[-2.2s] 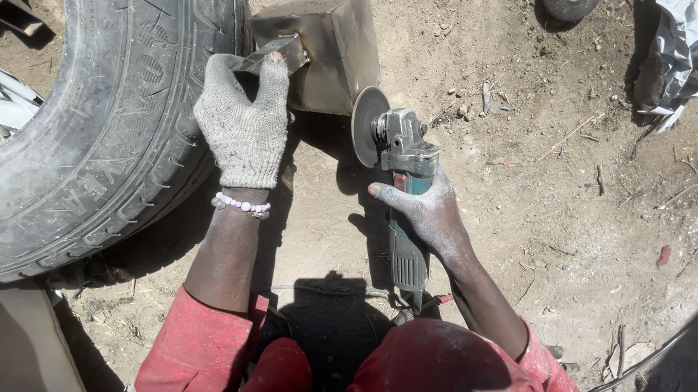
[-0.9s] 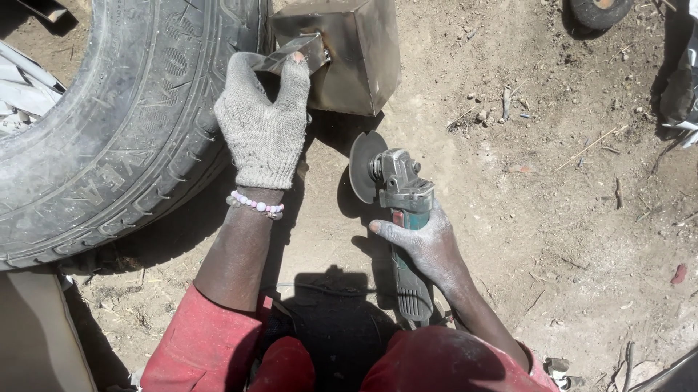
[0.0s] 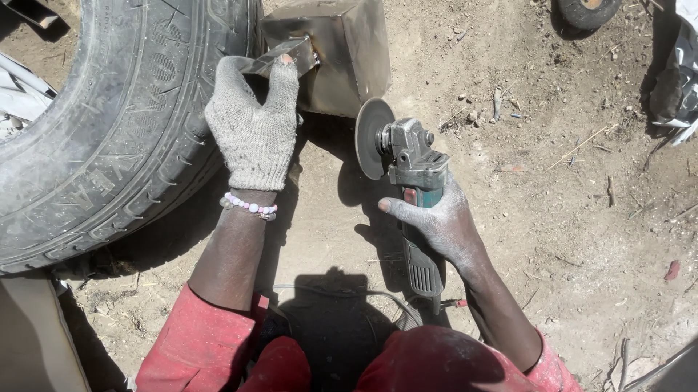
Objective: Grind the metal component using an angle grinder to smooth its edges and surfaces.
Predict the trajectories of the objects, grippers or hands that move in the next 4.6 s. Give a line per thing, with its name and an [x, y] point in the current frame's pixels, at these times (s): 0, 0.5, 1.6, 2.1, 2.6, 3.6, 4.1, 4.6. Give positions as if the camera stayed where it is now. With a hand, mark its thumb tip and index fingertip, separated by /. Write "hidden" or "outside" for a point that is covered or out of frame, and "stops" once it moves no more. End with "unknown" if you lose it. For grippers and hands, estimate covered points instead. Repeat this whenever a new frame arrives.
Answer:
angle grinder: [414, 185] [407, 169] [399, 115] [455, 241] [463, 242] [422, 194] [432, 164] [409, 235]
welded metal box with square tube stem: [329, 54] [322, 53] [307, 51] [337, 63] [361, 118] [366, 108] stops
left hand: [287, 56]/[263, 74] [278, 52]/[258, 73] [276, 49]/[256, 71] [309, 43]/[277, 78] [340, 127]/[360, 47] [345, 109]/[349, 81] [345, 106]/[349, 88] [353, 124]/[350, 75]
right hand: [383, 200]/[404, 167] [373, 188]/[395, 166] [360, 143]/[385, 121] [421, 252]/[437, 230] [431, 253]/[445, 237] [398, 227]/[440, 187] [401, 199]/[447, 159] [383, 266]/[403, 226]

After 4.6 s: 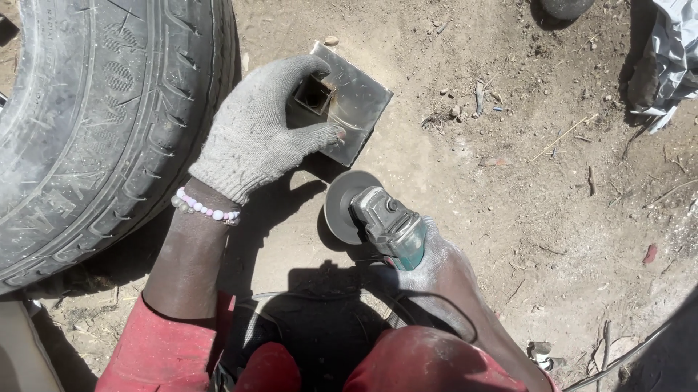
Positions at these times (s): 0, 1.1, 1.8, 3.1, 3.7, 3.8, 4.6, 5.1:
angle grinder: [393, 231] [436, 228] [422, 210] [436, 189] [435, 186] [420, 202] [426, 198] [450, 192]
welded metal box with square tube stem: [344, 106] [342, 128] [351, 125] [345, 106] [343, 108] [350, 107] [341, 103] [340, 111]
left hand: [330, 121]/[324, 71] [307, 181]/[293, 176] [308, 182]/[300, 166] [312, 172]/[303, 153] [310, 172]/[301, 155] stops
right hand: [368, 264]/[388, 221] [406, 268]/[447, 235] [408, 258]/[434, 198] [393, 227]/[436, 196] [391, 227]/[435, 193] [384, 245]/[426, 205] [388, 238]/[427, 205] [416, 232]/[467, 202]

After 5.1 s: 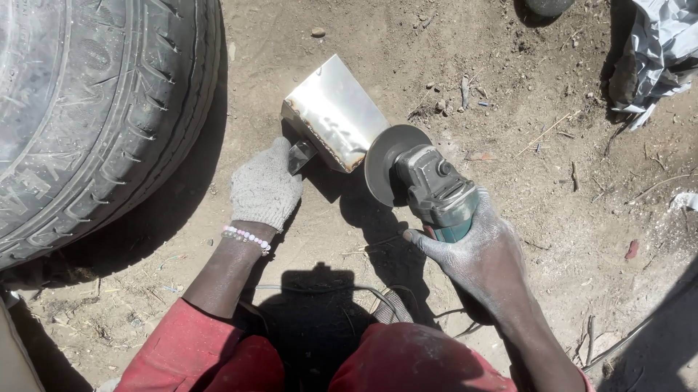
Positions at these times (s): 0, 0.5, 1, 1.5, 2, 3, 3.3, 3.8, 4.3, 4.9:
angle grinder: [438, 196] [433, 168] [418, 164] [402, 162] [427, 124] [386, 180] [403, 190] [384, 173] [383, 165] [401, 174]
welded metal box with square tube stem: [332, 114] [330, 119] [329, 110] [324, 103] [330, 100] [333, 103] [339, 106] [336, 98] [336, 93] [341, 96]
left hand: [298, 176]/[289, 160] [298, 176]/[289, 161] [302, 175]/[292, 157] [302, 171]/[291, 152] [301, 170]/[289, 150] [287, 176]/[286, 161] [284, 168]/[290, 157] stops
right hand: [405, 236]/[456, 206] [412, 216]/[462, 185] [410, 206]/[454, 176] [395, 197]/[441, 160] [407, 178]/[452, 146] [378, 237]/[412, 186] [395, 242]/[425, 186] [377, 227]/[410, 167] [370, 225]/[391, 173] [384, 227]/[415, 180]

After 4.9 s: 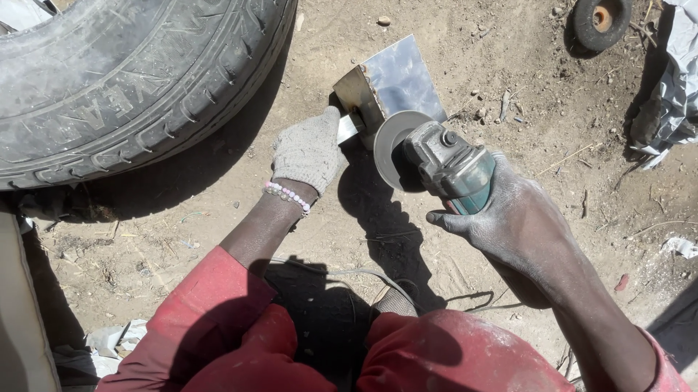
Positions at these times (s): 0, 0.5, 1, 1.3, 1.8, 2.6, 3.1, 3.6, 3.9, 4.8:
angle grinder: [452, 169] [440, 147] [474, 73] [465, 69] [453, 73] [428, 90] [446, 54] [426, 96] [430, 146] [439, 142]
welded metal box with square tube stem: [389, 89] [383, 86] [387, 116] [383, 118] [384, 123] [381, 131] [386, 115] [379, 129] [390, 84] [397, 80]
left hand: [324, 147]/[329, 132] [322, 148]/[327, 132] [318, 117]/[329, 109] [324, 115]/[329, 110] [320, 118]/[327, 113] [316, 114]/[324, 107] [315, 114]/[323, 107] [313, 109]/[323, 104] [321, 111]/[325, 103] [326, 109]/[333, 98]
right hand: [428, 216]/[462, 177] [422, 199]/[453, 146] [441, 130]/[487, 67] [446, 127]/[490, 74] [445, 130]/[496, 70] [443, 137]/[474, 77] [445, 119]/[488, 43] [440, 146]/[473, 93] [436, 194]/[463, 140] [415, 200]/[453, 149]

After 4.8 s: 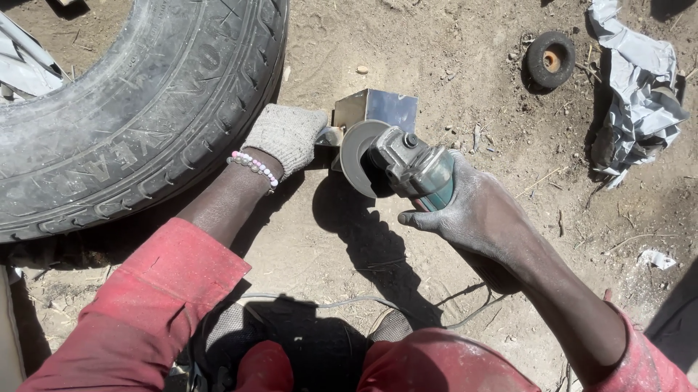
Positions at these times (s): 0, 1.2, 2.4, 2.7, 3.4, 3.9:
angle grinder: [412, 169] [421, 161] [416, 154] [424, 134] [418, 196] [422, 171]
welded metal box with square tube stem: [373, 114] [377, 107] [380, 103] [360, 106] [377, 121] [383, 111]
right hand: [393, 222]/[426, 175] [397, 215]/[428, 171] [406, 207]/[419, 155] [413, 190]/[425, 134] [408, 246]/[421, 197] [409, 224]/[422, 178]

